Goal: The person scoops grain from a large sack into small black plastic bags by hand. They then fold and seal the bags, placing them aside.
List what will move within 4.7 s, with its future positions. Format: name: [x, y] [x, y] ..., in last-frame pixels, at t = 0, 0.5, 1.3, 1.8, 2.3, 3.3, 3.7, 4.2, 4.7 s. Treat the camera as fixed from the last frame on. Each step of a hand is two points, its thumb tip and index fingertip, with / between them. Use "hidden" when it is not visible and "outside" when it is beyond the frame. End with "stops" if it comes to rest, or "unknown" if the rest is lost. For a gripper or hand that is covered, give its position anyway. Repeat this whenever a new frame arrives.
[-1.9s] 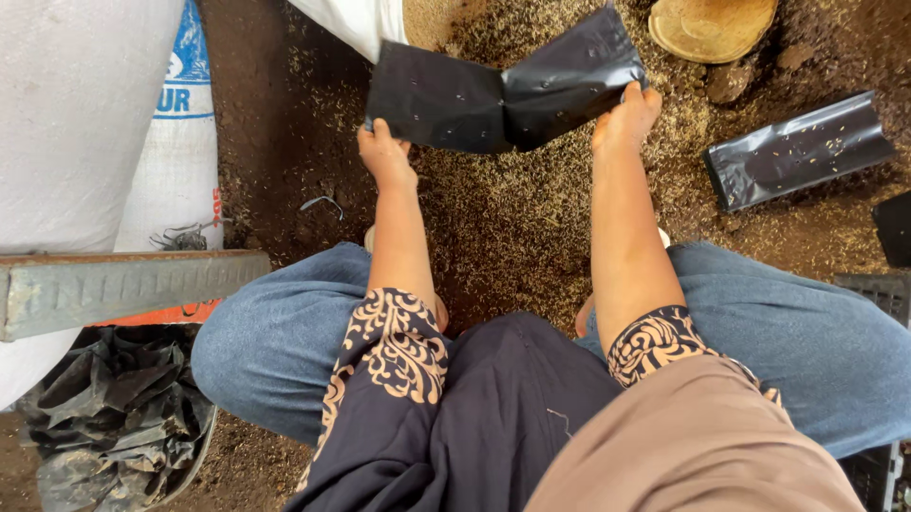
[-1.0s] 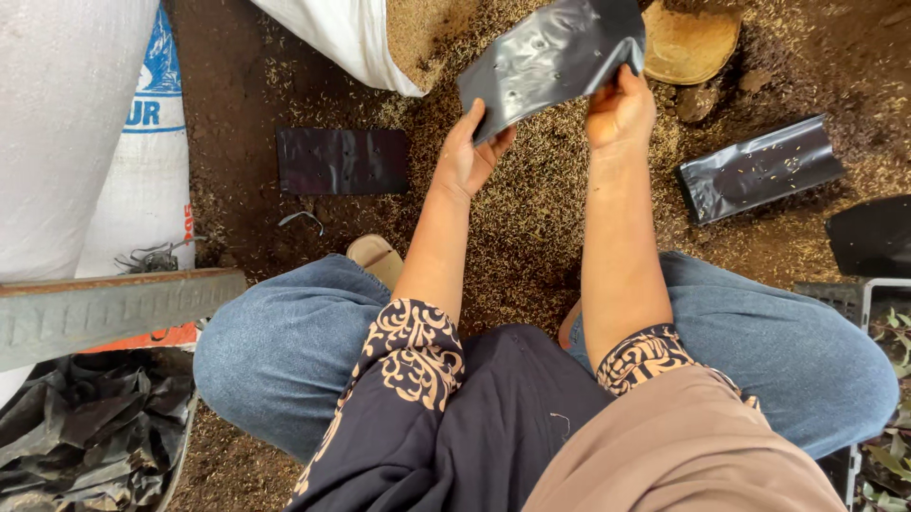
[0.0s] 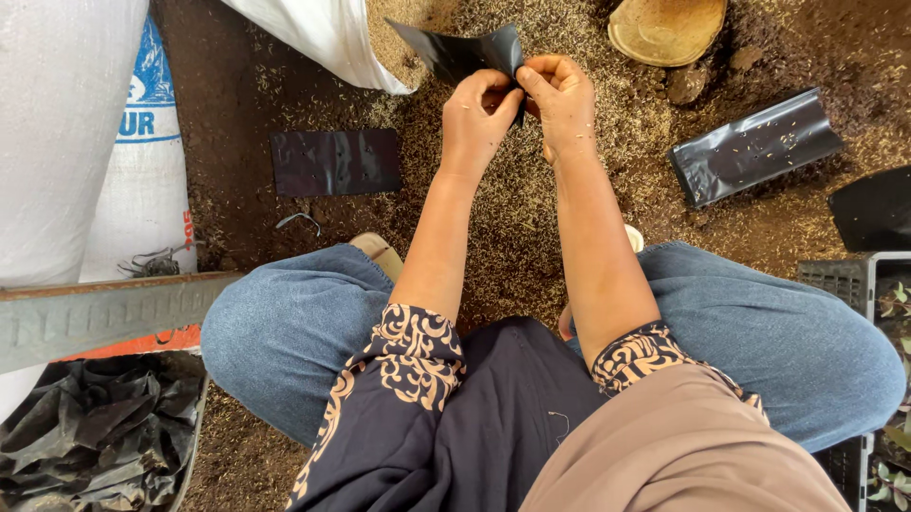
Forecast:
black plastic bag: [467, 55] [497, 68] [494, 96] [510, 102] [527, 85] [577, 87] [561, 101] [499, 82] [530, 107]
left hand: [519, 93]/[508, 81] [442, 73]/[445, 78] [469, 82]/[459, 51] [471, 64]/[469, 54] [514, 103]/[515, 93] [544, 125]/[526, 105] [485, 118]/[474, 118] [455, 94]/[450, 104] [464, 100]/[465, 110]
right hand: [524, 71]/[528, 68] [553, 83]/[551, 65] [540, 82]/[529, 78] [565, 71]/[560, 59] [522, 98]/[527, 100] [593, 37]/[553, 40] [592, 36]/[547, 38] [527, 75]/[518, 74] [550, 67]/[515, 77]

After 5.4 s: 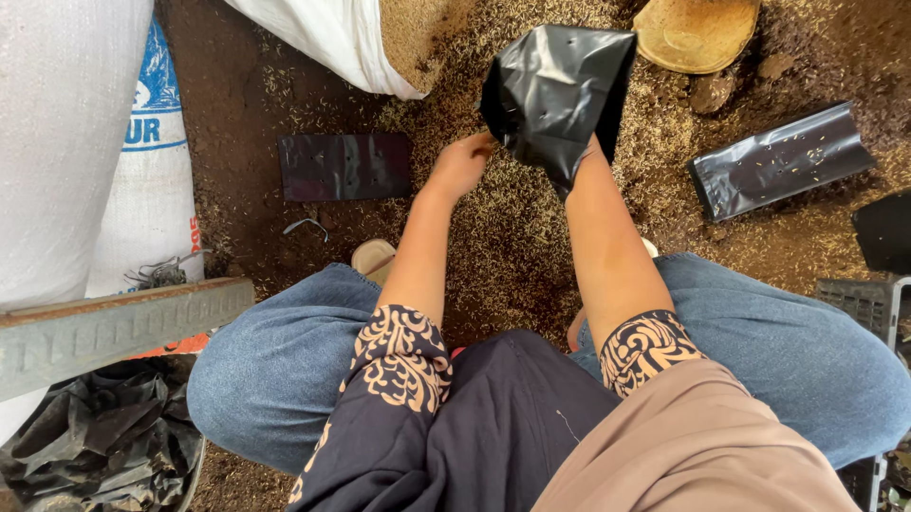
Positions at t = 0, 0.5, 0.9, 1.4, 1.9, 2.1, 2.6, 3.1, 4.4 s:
black plastic bag: [558, 100] [535, 138] [531, 91] [554, 134] [547, 115] [547, 102] [525, 110] [522, 118] [508, 133]
left hand: [482, 147]/[485, 125] [485, 76]/[474, 56] [460, 91]/[450, 100] [484, 101]/[479, 82] [486, 126]/[480, 112] [520, 114]/[480, 82] [499, 82]/[480, 68] [483, 81]/[486, 68] [460, 164]/[455, 170]
right hand: [560, 68]/[521, 78] [510, 115]/[490, 131] [561, 94]/[557, 106] [585, 84]/[553, 94] [536, 74]/[516, 79] [512, 82]/[499, 87] [567, 83]/[593, 27] [541, 118]/[523, 111] [595, 148]/[606, 161]

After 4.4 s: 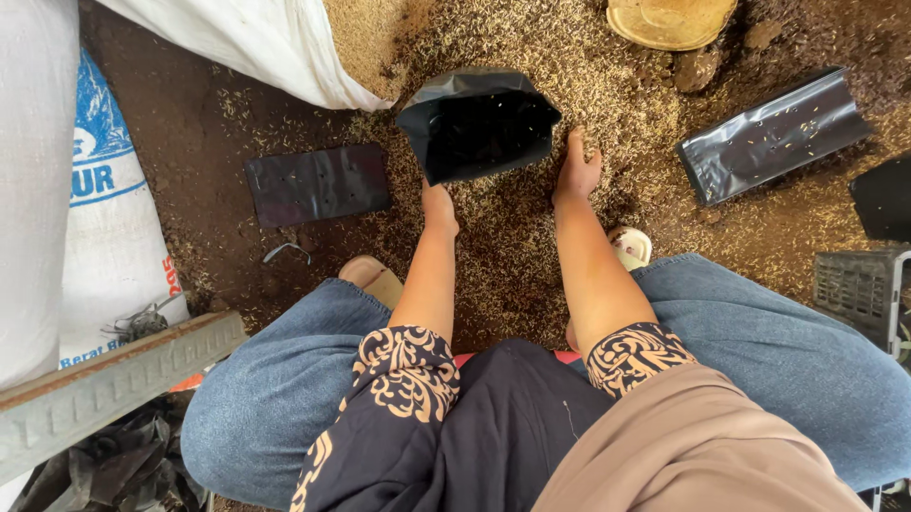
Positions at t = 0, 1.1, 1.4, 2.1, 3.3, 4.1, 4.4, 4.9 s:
black plastic bag: [480, 125] [480, 125] [480, 125] [478, 88] [502, 100] [537, 117] stops
left hand: [433, 164]/[429, 168] [435, 49]/[418, 43] [441, 61]/[440, 82] [423, 73]/[409, 63] [447, 36]/[448, 35] [470, 176]/[449, 169] [465, 170]/[454, 169] [466, 83]/[462, 63]
right hand: [572, 131]/[585, 141] [538, 13]/[503, 24] [499, 41]/[497, 55] [542, 65]/[542, 66] [548, 95]/[552, 73] [542, 170]/[543, 166] [501, 167]/[496, 167] [521, 77]/[499, 69]

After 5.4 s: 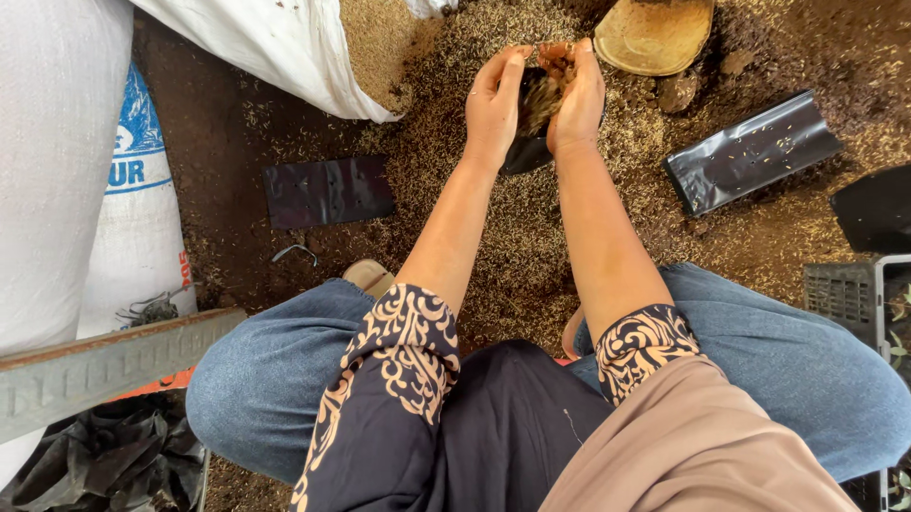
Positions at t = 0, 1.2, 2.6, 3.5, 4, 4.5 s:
black plastic bag: [532, 125] [510, 102] [513, 109] [543, 114] [547, 97] [521, 98]
left hand: [516, 61]/[525, 52] [535, 141]/[526, 141] [494, 169]/[494, 165] [550, 78]/[543, 34] [495, 128]/[494, 139] [496, 116]/[476, 82]
right hand: [584, 47]/[560, 44] [515, 124]/[515, 125] [539, 65]/[527, 80] [582, 122]/[618, 118] [581, 62]/[582, 52] [566, 75]/[553, 68]

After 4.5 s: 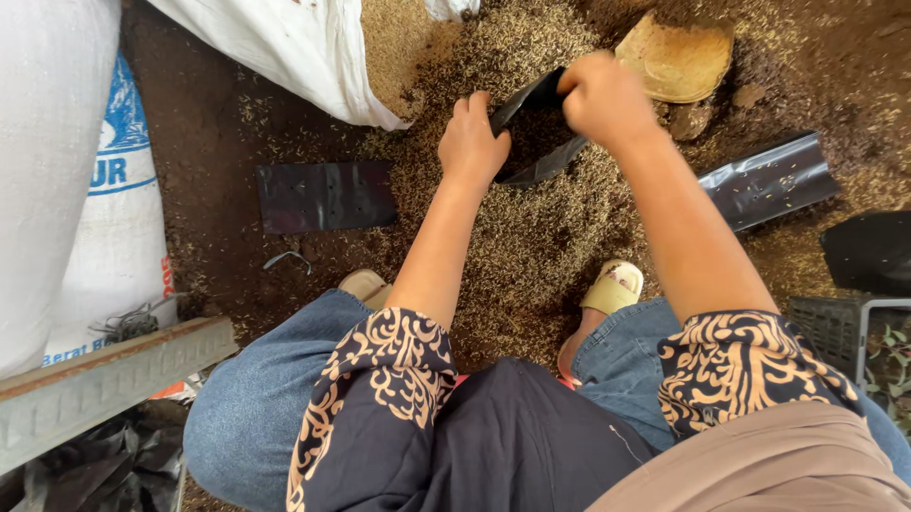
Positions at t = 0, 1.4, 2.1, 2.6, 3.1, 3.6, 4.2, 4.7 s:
black plastic bag: [538, 128] [549, 148] [536, 137] [541, 145] [530, 155] [544, 155] stops
left hand: [504, 138]/[486, 100] [529, 138]/[529, 134] [485, 84]/[480, 90] [509, 133]/[465, 106] [498, 173]/[506, 178] [457, 172]/[445, 152] [478, 232]/[456, 236] [466, 156]/[460, 146]
right hand: [580, 103]/[566, 94] [531, 188]/[534, 181] [546, 178]/[540, 164] [577, 103]/[610, 60] [574, 100]/[576, 103] [629, 147]/[603, 147] [521, 231]/[524, 229] [495, 161]/[490, 150]

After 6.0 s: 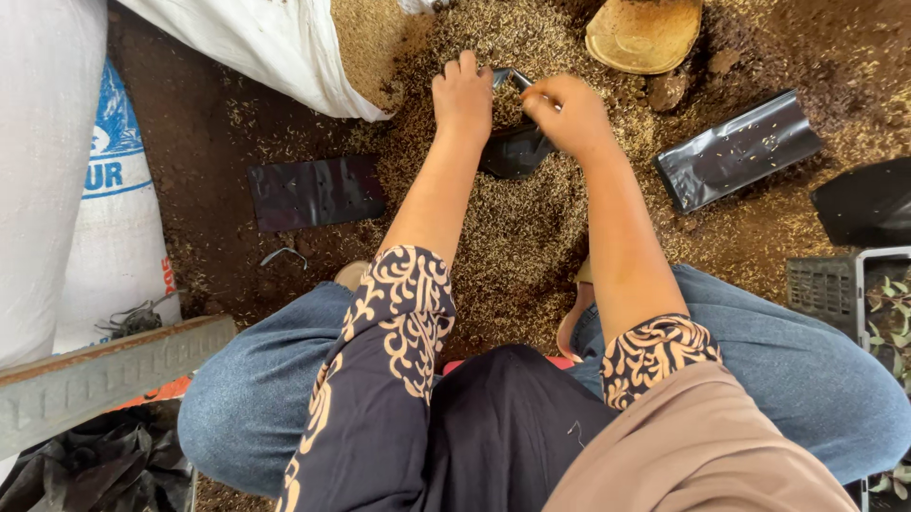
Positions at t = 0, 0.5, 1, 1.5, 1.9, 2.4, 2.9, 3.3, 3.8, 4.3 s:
black plastic bag: [512, 128] [517, 131] [505, 130] [510, 133] [510, 133] [510, 133] [521, 111] [522, 116] [522, 113] [535, 99]
left hand: [478, 98]/[481, 75] [469, 116]/[475, 108] [460, 86]/[458, 86] [458, 191]/[437, 186] [459, 190]/[446, 190] [472, 58]/[472, 54] [514, 144]/[519, 120] [489, 119]/[491, 128] [489, 114]/[474, 120] [513, 126]/[509, 141]
right hand: [531, 120]/[528, 99] [570, 120]/[563, 107] [533, 86]/[536, 84] [542, 193]/[546, 187] [484, 183]/[469, 186] [525, 55]/[523, 53] [561, 75]/[567, 71] [562, 84]/[574, 89] [573, 86]/[567, 87] [534, 122]/[531, 126]

